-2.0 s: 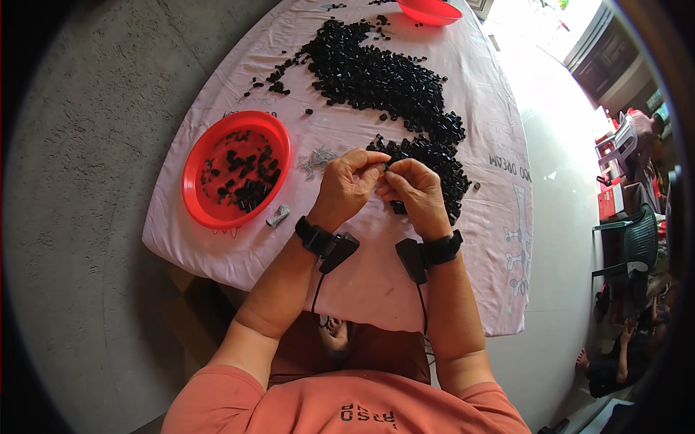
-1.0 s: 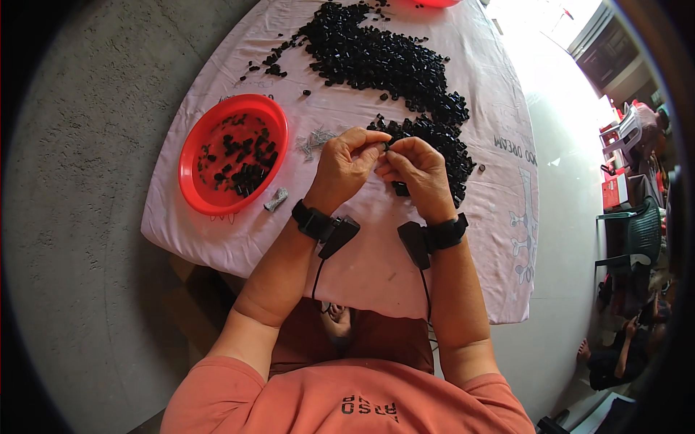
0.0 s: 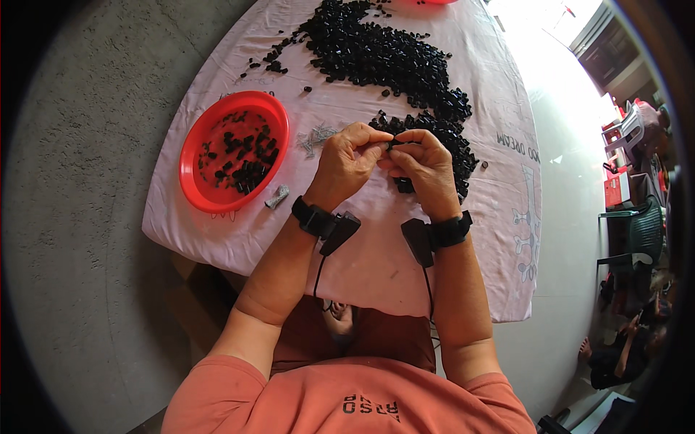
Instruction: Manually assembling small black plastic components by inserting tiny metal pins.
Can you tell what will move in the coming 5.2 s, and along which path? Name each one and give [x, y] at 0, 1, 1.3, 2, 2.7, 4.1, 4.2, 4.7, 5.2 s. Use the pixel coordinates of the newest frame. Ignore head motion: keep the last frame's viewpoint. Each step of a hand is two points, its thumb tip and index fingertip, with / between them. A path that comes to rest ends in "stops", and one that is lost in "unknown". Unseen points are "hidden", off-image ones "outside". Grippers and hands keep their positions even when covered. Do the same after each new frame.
small black plastic component: [393, 143] [392, 143] [389, 140] [386, 142] [392, 148] [387, 149] [387, 149] [386, 143] [359, 126]
left hand: [379, 145]/[387, 138] [389, 153]/[393, 132] [384, 150]/[391, 129] [380, 145]/[390, 127] [390, 156]/[398, 136] [394, 157]/[392, 135] [393, 156]/[392, 136] [392, 154]/[391, 131] [367, 135]/[362, 121]
right hand: [393, 151]/[395, 139] [400, 144]/[395, 132] [397, 145]/[393, 127] [392, 151]/[389, 128] [400, 145]/[398, 131] [388, 155]/[386, 132] [387, 155]/[386, 132] [395, 150]/[398, 121] [425, 134]/[419, 127]

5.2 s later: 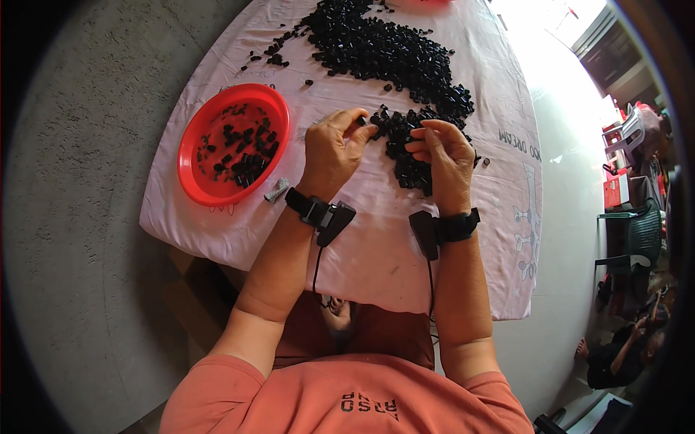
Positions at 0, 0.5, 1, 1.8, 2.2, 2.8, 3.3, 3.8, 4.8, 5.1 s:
small black plastic component: [361, 120] [258, 110] hidden hidden hidden hidden hidden hidden hidden hidden
left hand: [369, 129]/[364, 115] [265, 110]/[258, 94] [347, 123]/[349, 113] [361, 143]/[366, 136] [359, 139]/[366, 132] [359, 138]/[363, 133] [385, 145]/[385, 141] [334, 130]/[337, 125] [355, 129]/[357, 124] [373, 134]/[376, 129]
right hand: [427, 130]/[421, 123] [418, 131]/[414, 126] [427, 129]/[420, 122] [428, 129]/[420, 121] [427, 128]/[420, 120] [413, 133]/[409, 126] [393, 147]/[391, 142] [404, 141]/[399, 132] [399, 143]/[395, 138] [395, 146]/[390, 141]

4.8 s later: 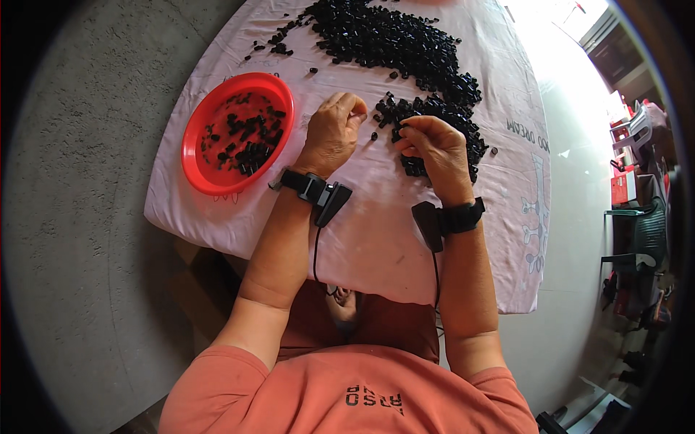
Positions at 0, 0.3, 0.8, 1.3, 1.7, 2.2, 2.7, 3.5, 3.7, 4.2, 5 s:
small black plastic insert: [374, 136] [374, 136] [374, 136] [374, 136] [374, 136] [374, 136] [374, 136] [384, 126] [386, 123] [392, 124] [393, 125]
left hand: [361, 116]/[363, 111] [380, 121]/[382, 116] [386, 128]/[391, 124] [386, 128]/[390, 126] [387, 126]/[392, 123] [369, 147]/[362, 138] [369, 132]/[375, 128] [377, 144]/[377, 135] [381, 128]/[381, 123] [387, 125]/[386, 123] [388, 125]/[386, 123]
right hand: [406, 130]/[402, 125] [402, 133]/[397, 128] [399, 136]/[392, 130] [397, 136]/[391, 132] [397, 136]/[391, 135] [408, 127]/[401, 125] [410, 126]/[402, 122] [407, 129]/[400, 127] [402, 133]/[395, 131] stops

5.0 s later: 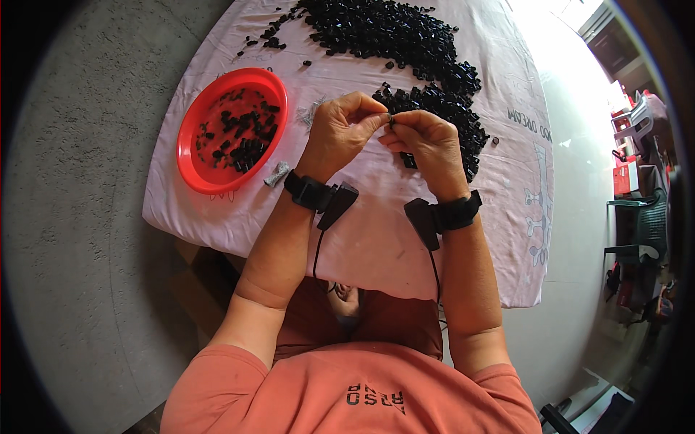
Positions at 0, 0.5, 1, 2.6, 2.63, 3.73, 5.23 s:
left hand: [384, 117]/[382, 115] [384, 118]/[383, 116] [391, 136]/[388, 118] [386, 128]/[385, 110] [385, 127]/[385, 109] [338, 104]/[342, 95] [386, 127]/[388, 122]
right hand: [394, 127]/[390, 121] [393, 129]/[399, 117] [396, 129]/[399, 116] [387, 136]/[389, 104] [388, 134]/[391, 102] [429, 110]/[420, 100] [396, 127]/[395, 124]

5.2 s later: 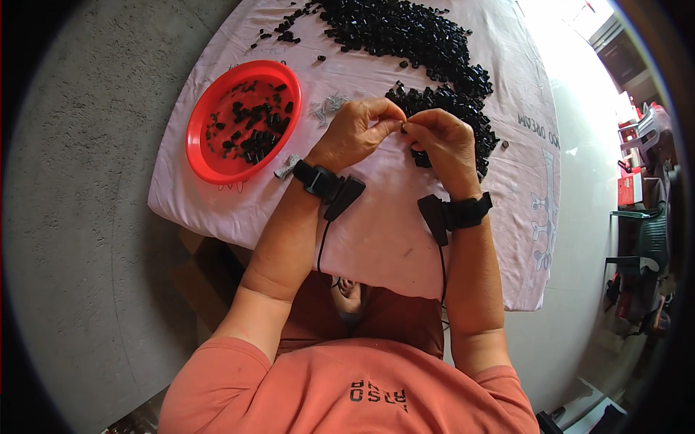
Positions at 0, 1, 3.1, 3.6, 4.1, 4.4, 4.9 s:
small black plastic housing: [404, 128] [416, 119] [435, 108] [435, 108] [435, 107] [436, 107] [422, 114]
small black plastic insert: hidden hidden hidden [401, 136] [400, 145] [400, 134] [400, 115]
left hand: [398, 125]/[399, 120] [372, 118]/[373, 114] [388, 125]/[403, 118] [384, 130]/[403, 124] [394, 141]/[399, 135] [395, 143]/[390, 135] [398, 117]/[397, 111]
right hand: [407, 125]/[407, 122] [423, 119]/[416, 113] [440, 108]/[435, 105] [440, 107]/[435, 106] unknown

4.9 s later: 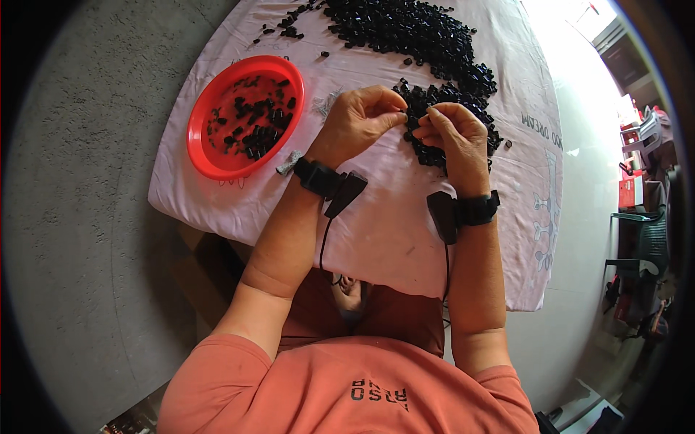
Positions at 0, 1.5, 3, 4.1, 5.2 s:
small black plastic housing: [427, 112] [409, 120] stops
right hand: [432, 110]/[427, 111] [412, 119]/[409, 120] [409, 127]/[413, 115] [407, 125]/[416, 117] [410, 123]/[412, 124]

